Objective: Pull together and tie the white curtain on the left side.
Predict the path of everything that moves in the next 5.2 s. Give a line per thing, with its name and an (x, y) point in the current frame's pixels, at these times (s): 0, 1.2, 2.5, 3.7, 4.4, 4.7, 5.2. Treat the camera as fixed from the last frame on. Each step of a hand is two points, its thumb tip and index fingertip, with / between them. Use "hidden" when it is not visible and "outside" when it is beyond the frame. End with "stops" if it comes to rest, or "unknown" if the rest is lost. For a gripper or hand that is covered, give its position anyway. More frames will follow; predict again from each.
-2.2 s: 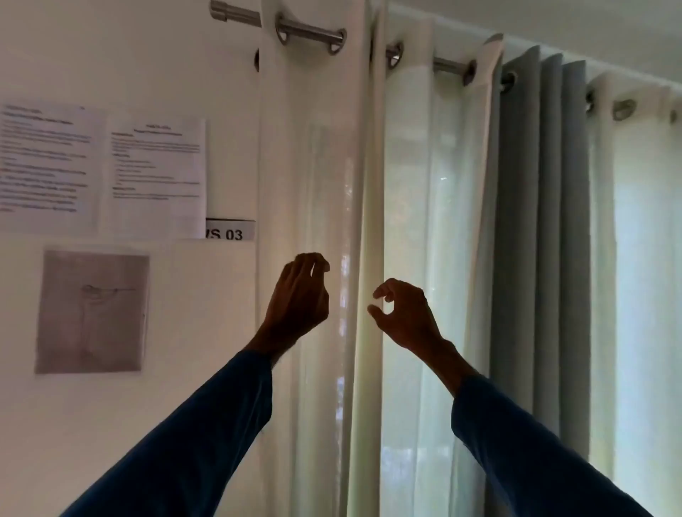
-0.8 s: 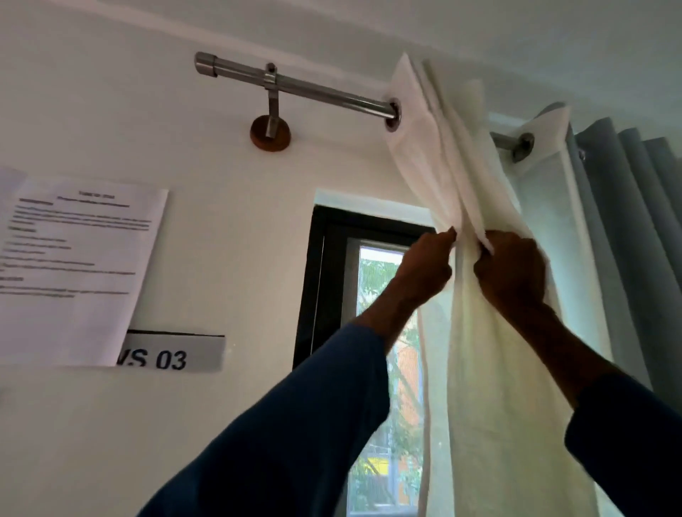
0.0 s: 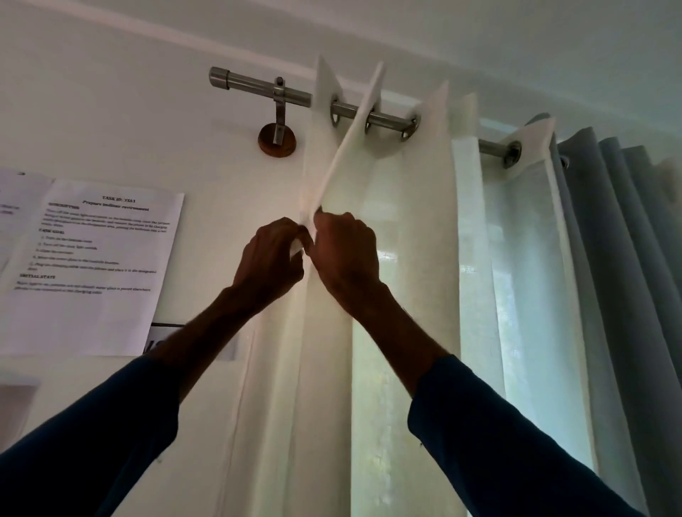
white sheer curtain: (410, 288) (452, 351) (442, 364) (468, 415) (465, 412) (459, 402) (413, 371)
left hand: (291, 255)/(307, 248) (333, 369)/(344, 339) (289, 381)/(313, 360) (355, 404)/(349, 419) (363, 393)/(351, 404) (357, 393)/(355, 354) (310, 380)/(336, 361)
right hand: (317, 224)/(319, 224) (375, 376)/(364, 359) (363, 345)/(351, 314) (382, 424)/(376, 415) (442, 413)/(437, 402) (471, 361)/(518, 342) (329, 348)/(339, 325)

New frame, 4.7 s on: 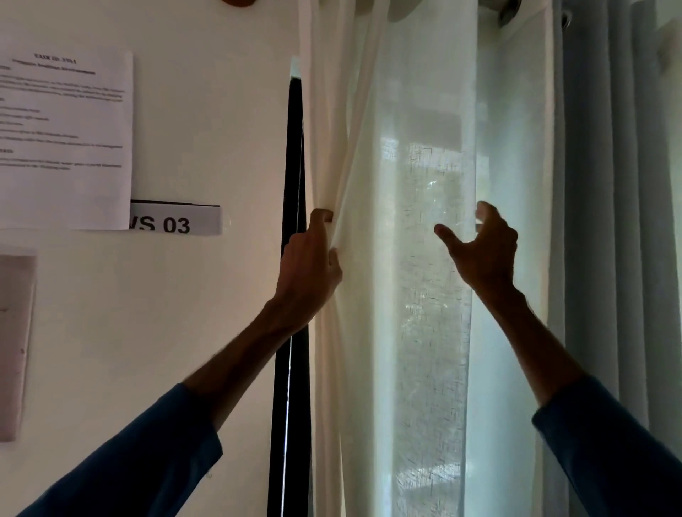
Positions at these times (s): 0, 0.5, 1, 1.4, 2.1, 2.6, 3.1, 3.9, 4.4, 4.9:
white sheer curtain: (421, 256) (383, 233) (402, 258) (411, 267) (400, 277) (327, 275) (345, 276) (366, 311) (360, 332) (373, 380)
left hand: (333, 252)/(331, 219) (291, 241)/(314, 225) (330, 244)/(343, 230) (364, 241)/(340, 268) (348, 253)/(335, 262) (316, 245)/(313, 223) (338, 254)/(317, 210) (364, 276)/(353, 268) (348, 285)/(334, 269) (354, 358)/(340, 366)
right hand: (436, 225)/(480, 209) (307, 214)/(316, 193) (387, 261)/(380, 268) (360, 285)/(352, 274) (433, 255)/(485, 243) (328, 255)/(331, 210) (365, 307)/(358, 259) (370, 302)/(389, 284) (368, 308)/(366, 303) (388, 382)/(396, 380)

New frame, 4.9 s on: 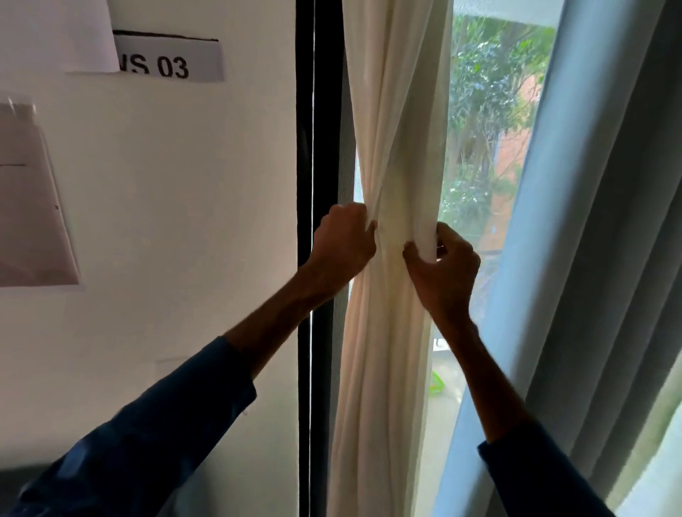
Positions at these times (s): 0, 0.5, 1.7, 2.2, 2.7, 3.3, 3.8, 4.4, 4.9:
white sheer curtain: (394, 240) (388, 289) (381, 380) (388, 384) (393, 385) (389, 384) (376, 385) (383, 386) (367, 384)
left hand: (375, 218)/(361, 226) (389, 274)/(380, 271) (399, 407)/(371, 427) (376, 445)/(371, 429) (362, 464)/(356, 484) (366, 451)/(357, 455) (344, 439)/(338, 446) (364, 484)/(372, 462) (373, 433)/(369, 423)
right hand: (410, 242)/(418, 241) (387, 316)/(387, 283) (368, 454)/(373, 465) (375, 443)/(373, 460) (379, 435)/(379, 461) (377, 435)/(375, 455) (358, 457)/(353, 459) (368, 462)/(368, 465) (413, 449)/(398, 441)

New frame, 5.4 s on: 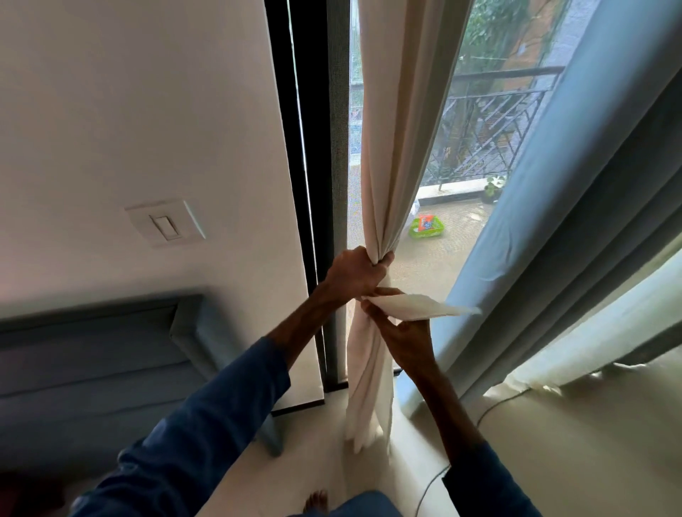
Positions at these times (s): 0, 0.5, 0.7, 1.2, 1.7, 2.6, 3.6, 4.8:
white sheer curtain: (386, 213) (383, 212) (381, 213) (376, 217) (384, 224) (373, 210) (390, 199) (392, 183)
left hand: (393, 253)/(372, 259) (361, 289)/(366, 276) (353, 288)/(363, 276) (354, 281)/(355, 266) (377, 301)/(384, 289) (371, 278)/(369, 277) (371, 271)/(378, 276) (385, 278)/(379, 275)
right hand: (370, 305)/(372, 294) (378, 336)/(342, 310) (391, 305)/(388, 288) (360, 304)/(364, 292) (381, 309)/(407, 276) (365, 305)/(371, 308) (380, 281)/(375, 273) (388, 296)/(388, 285)

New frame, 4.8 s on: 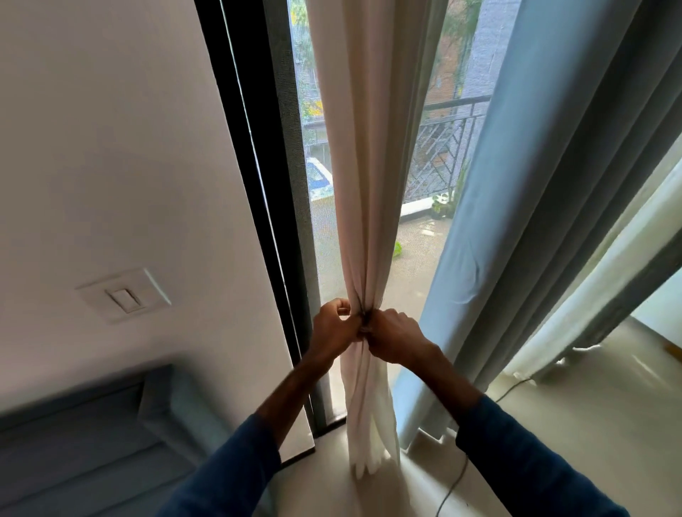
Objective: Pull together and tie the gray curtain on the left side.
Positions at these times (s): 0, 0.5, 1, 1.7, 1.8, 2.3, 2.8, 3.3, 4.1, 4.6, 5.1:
white sheer curtain: (368, 235) (347, 216) outside stops
gray curtain: (527, 219) (527, 219) (527, 219) (527, 219) outside outside outside outside outside outside outside
left hand: (365, 314)/(358, 312) (387, 287)/(383, 294) (559, 124)/(537, 114) unknown
right hand: (371, 332)/(369, 321) (402, 293)/(393, 280) (602, 119)/(585, 113) outside outside outside outside unknown

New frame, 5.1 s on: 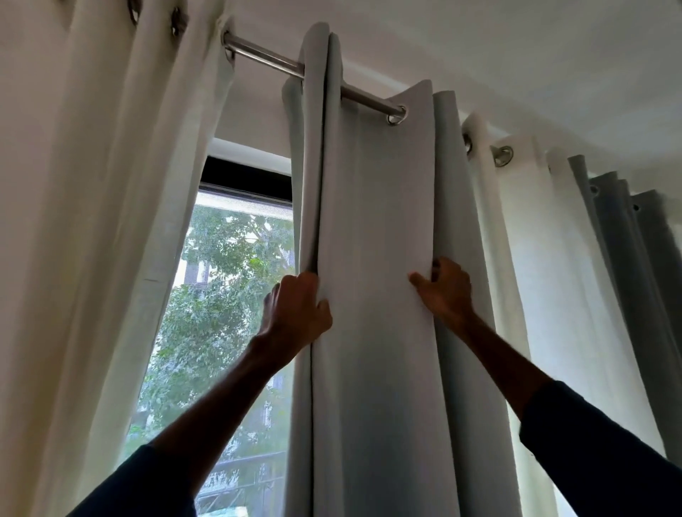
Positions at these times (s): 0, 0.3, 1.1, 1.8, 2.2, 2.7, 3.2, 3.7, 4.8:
gray curtain: (389, 288) (378, 290) (391, 321) (401, 329) (401, 325) (358, 326) (336, 335) (366, 345) (362, 374)
left hand: (323, 299)/(310, 297) (309, 286)/(292, 285) (318, 313)/(339, 273) (334, 319)/(319, 308) (327, 327)/(318, 302) (321, 322)/(309, 310) (334, 328)/(321, 338) (340, 326)/(324, 352) (362, 345)/(356, 375)
right hand: (407, 275)/(426, 274) (357, 263)/(359, 257) (383, 327)/(381, 326) (328, 380)/(326, 373) (438, 325)/(493, 298) (409, 323)/(405, 316) (348, 317)/(339, 305) (388, 385)/(380, 353) (359, 403)/(360, 420)

